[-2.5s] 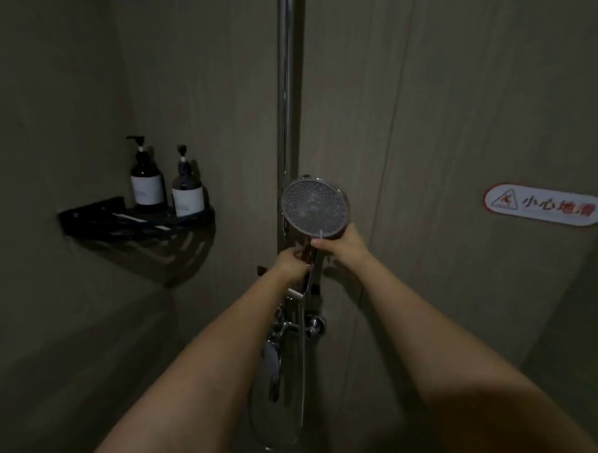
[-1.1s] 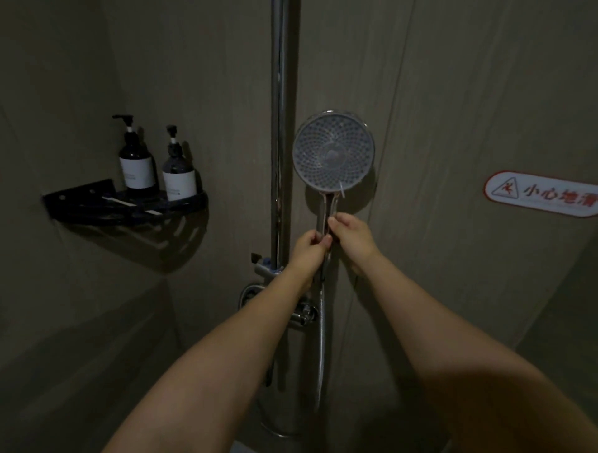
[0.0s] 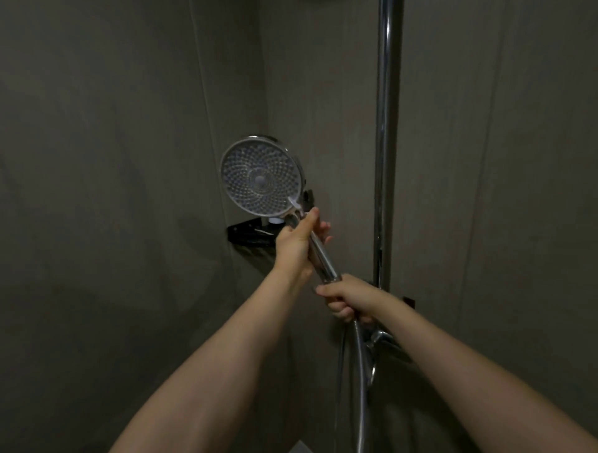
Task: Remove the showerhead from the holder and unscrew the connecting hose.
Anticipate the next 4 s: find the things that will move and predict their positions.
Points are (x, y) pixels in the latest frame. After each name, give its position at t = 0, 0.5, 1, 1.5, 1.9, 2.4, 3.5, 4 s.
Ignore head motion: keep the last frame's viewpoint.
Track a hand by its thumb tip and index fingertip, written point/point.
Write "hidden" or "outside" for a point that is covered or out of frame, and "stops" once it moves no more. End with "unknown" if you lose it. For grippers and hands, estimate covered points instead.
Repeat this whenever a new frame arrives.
round chrome showerhead: (266, 187) (240, 190) (238, 192) (239, 195) (249, 195) (249, 195) (256, 192) (260, 189)
flexible metal shower hose: (363, 397) (352, 397) (342, 402) (354, 401) (355, 404) (342, 407) (340, 413) (343, 416)
left hand: (317, 210)/(315, 217) (291, 209)/(286, 222) (290, 208)/(285, 221) (291, 207)/(286, 221) (297, 211)/(292, 222) (298, 211)/(293, 224) (304, 213)/(298, 224) (307, 212)/(300, 224)
right hand: (311, 290)/(321, 293) (315, 270)/(304, 279) (307, 283)/(307, 281) (314, 274)/(311, 268) (321, 270)/(314, 273) (322, 270)/(318, 272) (311, 284)/(310, 286) (316, 282)/(309, 286)

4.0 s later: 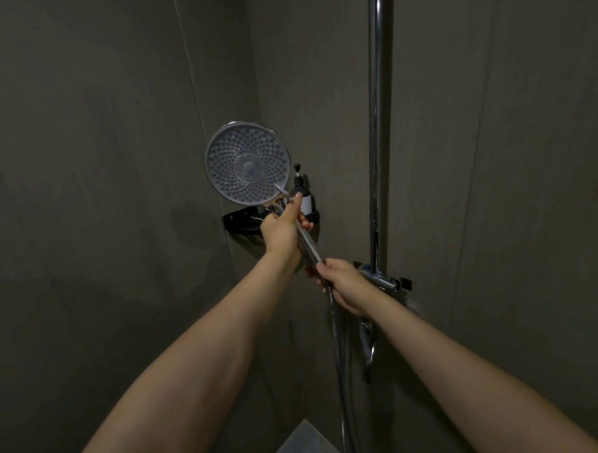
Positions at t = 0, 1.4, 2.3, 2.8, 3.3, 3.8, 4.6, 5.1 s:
round chrome showerhead: (252, 174) (245, 181) (236, 187) (245, 185) (242, 183) (252, 186) (271, 198) (282, 209)
flexible metal shower hose: (342, 392) (349, 400) (346, 403) (350, 404) (341, 407) (355, 408) (384, 401) (399, 388)
left hand: (301, 196)/(295, 208) (295, 200)/(288, 212) (289, 202)/(286, 213) (295, 205)/(289, 215) (293, 201)/(289, 213) (295, 210)/(291, 220) (305, 222)/(300, 233) (309, 234)/(304, 244)
right hand: (312, 265)/(305, 269) (312, 269)/(307, 267) (306, 271)/(312, 266) (306, 270)/(308, 269) (309, 270)/(309, 267) (332, 265)/(328, 262) (397, 285)/(400, 276) (397, 279)/(400, 267)

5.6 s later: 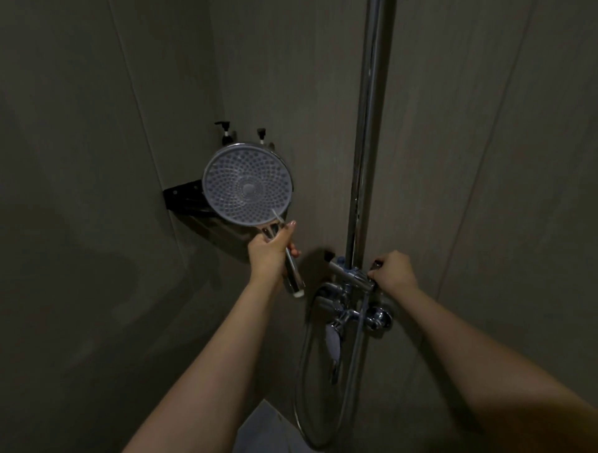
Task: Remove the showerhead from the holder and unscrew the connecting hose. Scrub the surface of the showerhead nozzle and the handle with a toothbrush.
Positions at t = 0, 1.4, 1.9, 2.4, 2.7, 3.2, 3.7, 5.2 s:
round chrome showerhead: (251, 194) (269, 165) (261, 171) (208, 162) (154, 165) (153, 172) (214, 221) (234, 240)
flexible metal shower hose: (347, 397) (368, 393) (376, 397) (312, 373) stops
white toothbrush: hidden (216, 196) (216, 196) (218, 196) (218, 197) (213, 185) (235, 184) (263, 202)
left hand: (291, 223)/(284, 235) (289, 196)/(282, 204) (282, 202)/(275, 208) (231, 193)/(221, 204) (181, 193)/(171, 204) (175, 203)/(164, 212) (217, 258)/(213, 264) (238, 288)/(232, 287)
right hand: (373, 273)/(374, 272) (374, 273)/(372, 271) (374, 283)/(373, 285) (261, 226)/(271, 228) (211, 187)/(221, 189) (209, 174)/(213, 172) (239, 187)/(240, 197) (265, 200)/(277, 222)

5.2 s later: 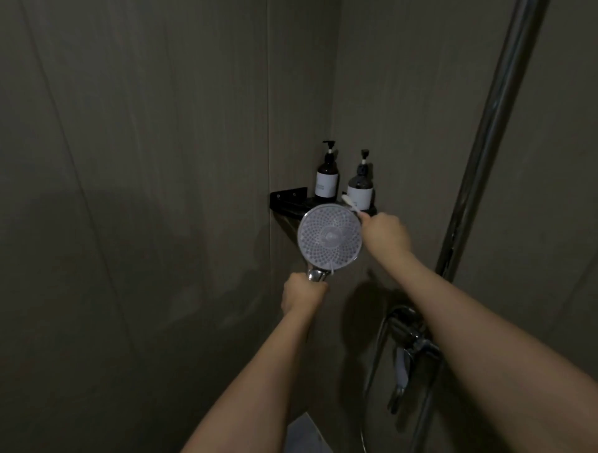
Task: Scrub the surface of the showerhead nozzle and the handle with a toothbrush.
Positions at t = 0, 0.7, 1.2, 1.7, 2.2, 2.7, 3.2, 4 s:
round chrome showerhead: (329, 243) (319, 235) (313, 236) (307, 234) (313, 233) (310, 234) (298, 230) (304, 233)
white toothbrush: (362, 214) (340, 227) (333, 241) (358, 217) (340, 231) (355, 226) (354, 233) (346, 250)
left hand: (326, 286)/(319, 284) (321, 280)/(311, 280) (313, 282)/(304, 283) (306, 281)/(299, 281) (312, 279)/(302, 278) (305, 279)/(299, 279) (293, 275)/(288, 275) (300, 279)/(296, 280)
right hand: (365, 212)/(370, 234) (323, 212)/(348, 239) (315, 231)/(349, 251) (343, 204)/(364, 233) (324, 222)/(348, 244) (344, 221)/(363, 247) (346, 225)/(359, 248) (335, 237)/(353, 261)

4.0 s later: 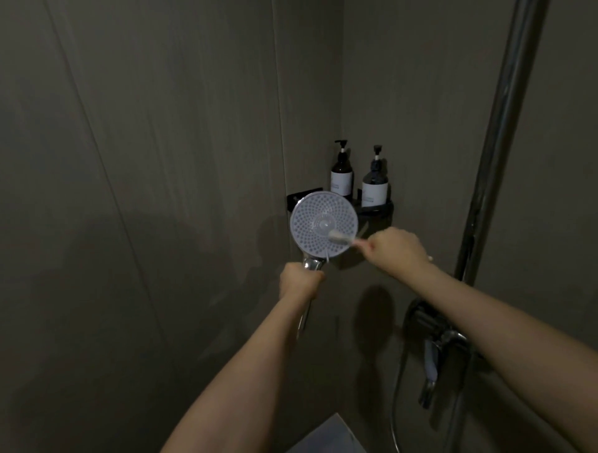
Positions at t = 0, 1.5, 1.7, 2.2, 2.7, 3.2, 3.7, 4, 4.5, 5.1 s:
round chrome showerhead: (322, 231) (329, 240) (325, 240) (330, 235) (330, 235) (335, 231) (332, 237) (330, 239) (326, 246) (329, 239)
white toothbrush: (364, 245) (352, 241) (350, 228) (371, 210) (344, 249) (330, 260) (357, 202) (361, 203) (353, 244) (349, 265)
left hand: (321, 275)/(318, 277) (327, 282)/(321, 284) (325, 283)/(319, 284) (329, 279)/(323, 281) (328, 283)/(322, 283) (333, 281)/(327, 281) (330, 283)/(324, 285) (328, 285)/(324, 286) (324, 288)/(319, 289) (329, 283)/(324, 286)
right hand: (353, 232)/(373, 255) (339, 231)/(358, 252) (340, 217)/(359, 241) (367, 204)/(378, 227) (336, 233)/(345, 245) (327, 244)/(332, 251) (351, 210)/(356, 221) (358, 206)/(361, 221) (345, 231)/(359, 249) (343, 263)/(358, 278)

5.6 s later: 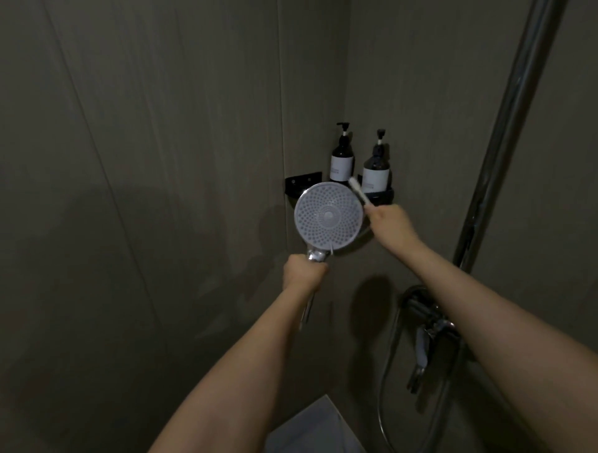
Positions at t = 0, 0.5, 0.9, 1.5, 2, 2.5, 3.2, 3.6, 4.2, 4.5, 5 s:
round chrome showerhead: (327, 222) (323, 225) (326, 224) (323, 220) (325, 201) (318, 195) (311, 191) (309, 191) (310, 190) (300, 192) (291, 200)
white toothbrush: (368, 203) (359, 239) (367, 237) (370, 245) (359, 234) (348, 239) (350, 295) (343, 264) (348, 290) (349, 271) (363, 211)
left hand: (327, 269)/(323, 269) (325, 269)/(321, 271) (328, 270)/(323, 271) (325, 267)/(322, 268) (306, 219)/(331, 236) (299, 213)/(335, 232) (293, 210)/(328, 229) (291, 212)/(326, 229) (292, 210)/(328, 225) (284, 213)/(322, 228) (275, 220)/(315, 236)
right hand: (360, 205)/(364, 230) (353, 237)/(371, 255) (361, 234)/(378, 252) (365, 240)/(381, 258) (358, 234)/(358, 246) (344, 238)/(351, 253) (347, 290)/(352, 293) (337, 261)/(342, 268) (344, 286)/(348, 290) (345, 269)/(350, 274) (358, 207)/(364, 221)

